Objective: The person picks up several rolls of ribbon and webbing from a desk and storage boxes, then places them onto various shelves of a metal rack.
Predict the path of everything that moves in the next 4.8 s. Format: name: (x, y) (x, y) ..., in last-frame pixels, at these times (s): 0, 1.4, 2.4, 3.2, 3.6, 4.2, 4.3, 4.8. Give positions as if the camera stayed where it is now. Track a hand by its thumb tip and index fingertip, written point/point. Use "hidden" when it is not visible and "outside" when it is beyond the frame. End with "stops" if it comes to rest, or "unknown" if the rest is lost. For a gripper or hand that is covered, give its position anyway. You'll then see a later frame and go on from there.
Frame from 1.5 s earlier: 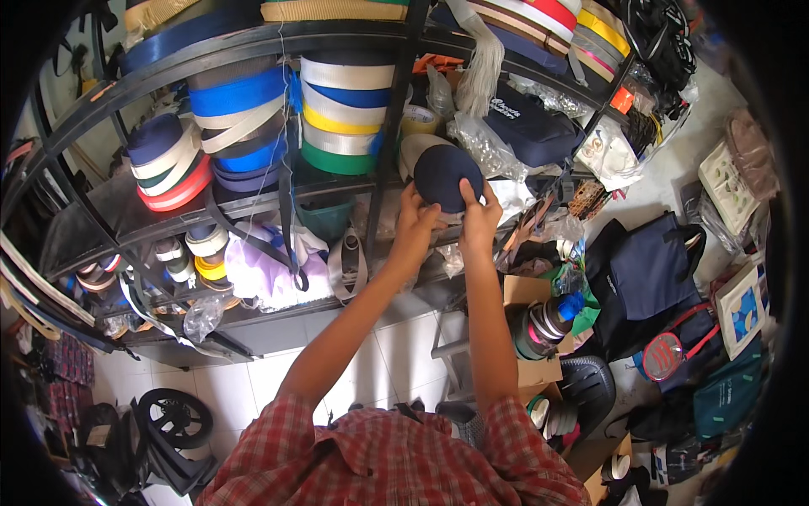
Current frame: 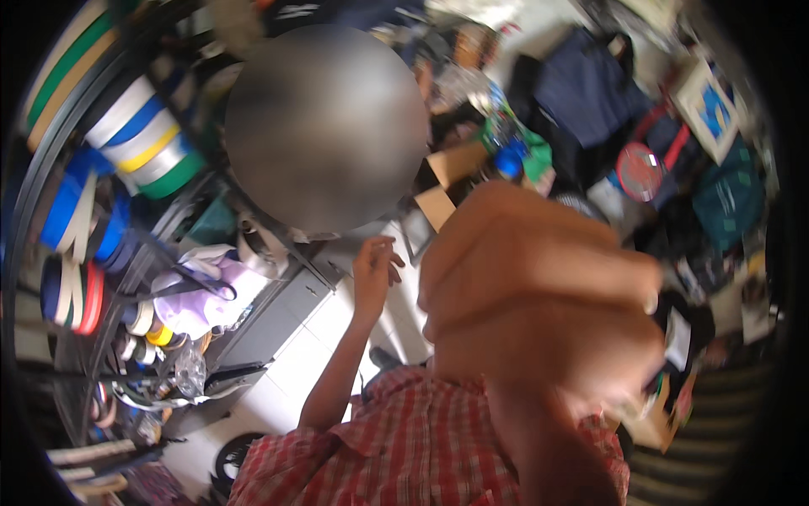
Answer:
cream webbing roll: hidden (667, 305) (681, 291) (696, 314) (696, 307) (653, 265) (645, 256) (637, 252)
left hand: (388, 245)/(394, 241) (632, 336)/(630, 335) (663, 300)/(679, 285) (680, 313)/(677, 284) (687, 293)/(680, 286) (633, 237)/(625, 236) (618, 230)/(612, 230) (606, 225)/(598, 216)
right hand: (459, 426)/(426, 365) (652, 369)/(643, 361) (642, 368)/(633, 365) (673, 321)/(677, 314) (683, 308)/(685, 298) (644, 263)/(644, 244) (637, 259)/(640, 239) (617, 249)/(613, 228)

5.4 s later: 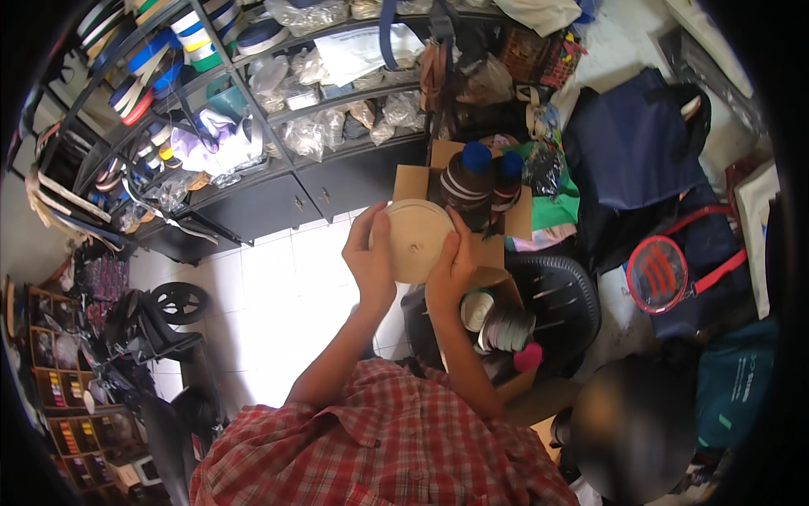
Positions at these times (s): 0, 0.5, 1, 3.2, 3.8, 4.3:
cream webbing roll: (416, 242) (318, 186) (238, 134) hidden (253, 26) (253, 26)
left hand: (382, 216)/(381, 204) (302, 162)/(314, 152) (212, 134)/(227, 123) (304, 153)/(315, 147) (472, 367)/(481, 365) (493, 396)/(496, 396)
right hand: (450, 232)/(447, 212) (354, 171)/(352, 156) (244, 173)/(275, 111) (208, 39)/(228, 32) (530, 411)/(533, 402) (563, 409)/(584, 424)

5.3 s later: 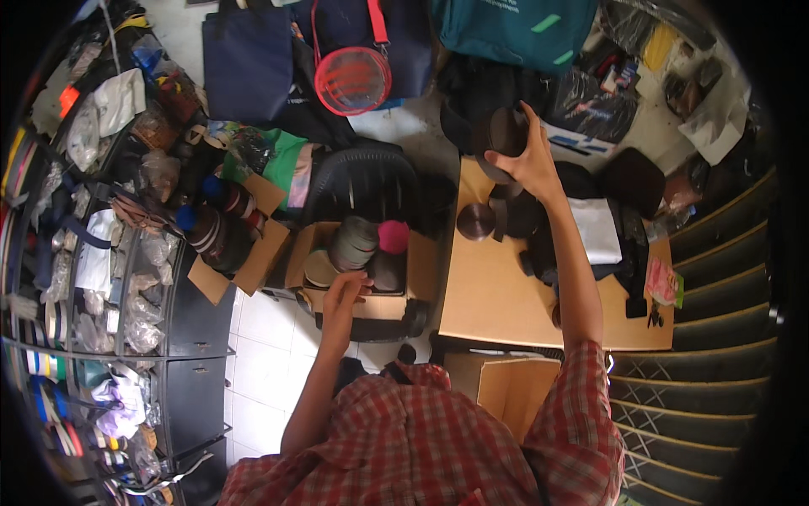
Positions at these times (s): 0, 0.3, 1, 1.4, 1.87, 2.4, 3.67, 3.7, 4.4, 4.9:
matte brown webbing roll: (502, 143) (414, 118) (134, 321) (122, 416) (97, 443) (88, 423) (80, 310) (81, 308) (85, 336) (60, 355)
left hand: (355, 281)/(364, 276) (337, 177)/(340, 155) (145, 294)/(130, 253) (148, 392)/(133, 361) (94, 412)/(85, 395) (88, 414)/(84, 400) (83, 323)/(88, 308) (85, 326)/(90, 309) (89, 334)/(90, 325) (78, 353)/(61, 363)
right hand: (489, 156)/(525, 105) (417, 166)/(436, 51) (143, 222)/(168, 216) (147, 340)/(130, 291) (109, 393)/(102, 376) (107, 386)/(106, 363) (97, 273)/(91, 261) (96, 270)/(91, 259) (93, 306)/(87, 301) (72, 325)/(71, 310)

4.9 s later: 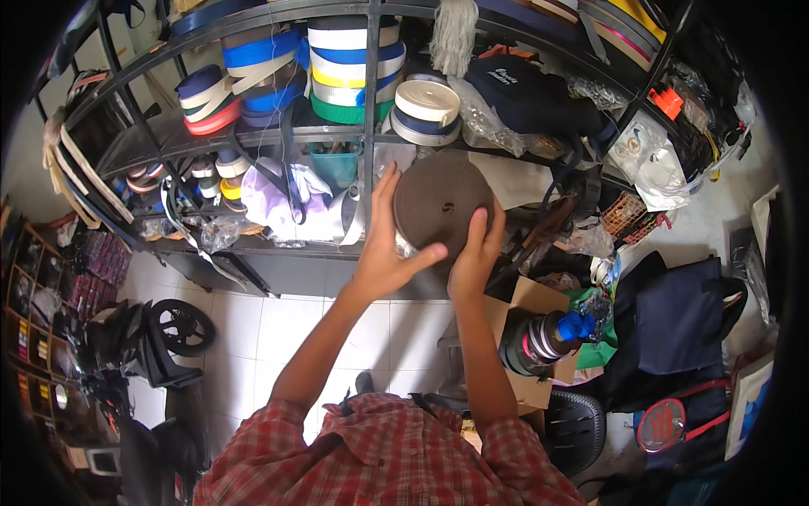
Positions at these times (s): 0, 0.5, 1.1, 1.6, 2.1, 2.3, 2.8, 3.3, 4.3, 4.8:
matte brown webbing roll: (444, 205) (423, 93) (431, 87) stops
large black ribbon roll: hidden hidden hidden hidden hidden outside outside outside (527, 493) (344, 482)
left hand: (445, 245)/(397, 170) (438, 117)/(387, 79) (435, 93)/(392, 76) (428, 204)/(423, 184) (507, 378)/(493, 394) (535, 427)/(518, 433) (540, 496)/(525, 505) (545, 496)/(535, 498) (513, 472)/(521, 458) (283, 467)/(297, 437)
right hand: (479, 211)/(487, 191) (472, 101)/(471, 96) (456, 96)/(470, 101) (447, 202)/(451, 193) (496, 413)/(499, 405) (537, 457)/(534, 451) outside outside (550, 484)/(558, 458) (415, 459)/(405, 427)

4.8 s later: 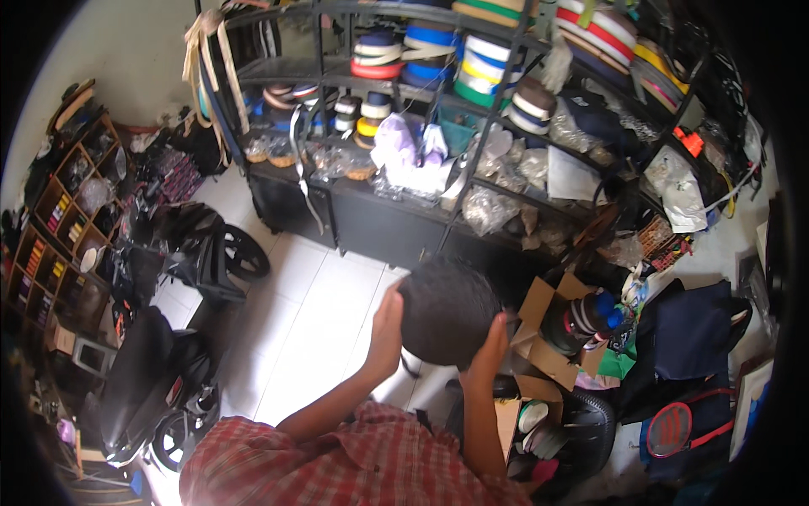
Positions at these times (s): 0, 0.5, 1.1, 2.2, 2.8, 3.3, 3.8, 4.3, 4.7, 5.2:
large black ribbon roll: (449, 312) (342, 243) (362, 128) (338, 52) (377, 47) (385, 55) (380, 38) hidden hidden hidden
left hand: (395, 292)/(408, 279) (300, 241)/(308, 228) (352, 150)/(326, 141) (330, 59)/(329, 59) (359, 32)/(361, 34) (370, 43)/(380, 46) (348, 88)/(358, 81) (419, 218)/(421, 226) (482, 357)/(450, 370) (532, 456)/(506, 457)
right hand: (502, 315)/(489, 303) (372, 256)/(381, 238) (390, 143)/(387, 145) (366, 31)/(380, 26) (368, 31)/(380, 22) (364, 40)/(386, 40) (353, 79)/(368, 69) (419, 280)/(437, 286) (432, 428)/(439, 433) (472, 505)/(472, 501)

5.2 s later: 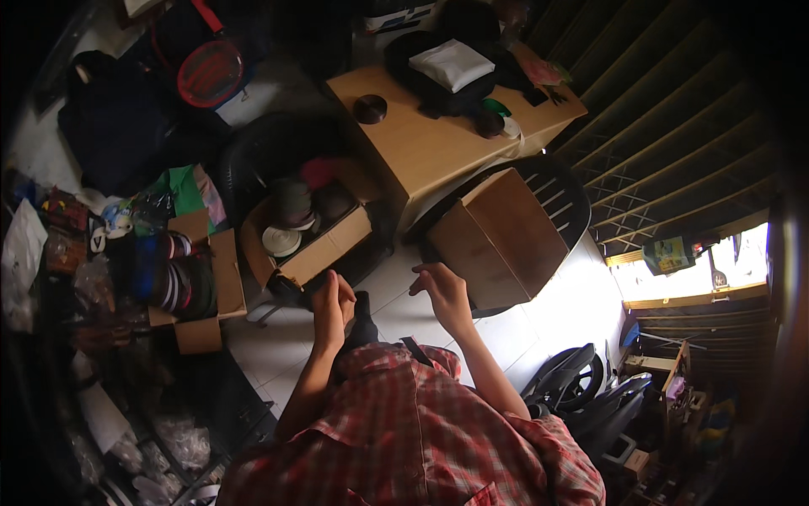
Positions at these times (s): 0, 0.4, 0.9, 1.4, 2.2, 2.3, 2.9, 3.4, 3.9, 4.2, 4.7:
glossy dark brown ribbon roll: (369, 109) (369, 109) (372, 111) (383, 137) (385, 184) (369, 210) (313, 467) outside outside hidden hidden
left hand: (330, 273)/(352, 298) (374, 183)/(387, 185) (385, 125)/(369, 103) (391, 150)/(374, 125) (358, 195)/(350, 193) (345, 227)/(327, 220) outside unknown
right hand: (422, 276)/(417, 274) (429, 204)/(422, 204) (455, 160)/(449, 161) (477, 153)/(472, 153) (400, 144)/(368, 168) (379, 164)/(345, 197) (304, 462)/(295, 463) outside outside unknown

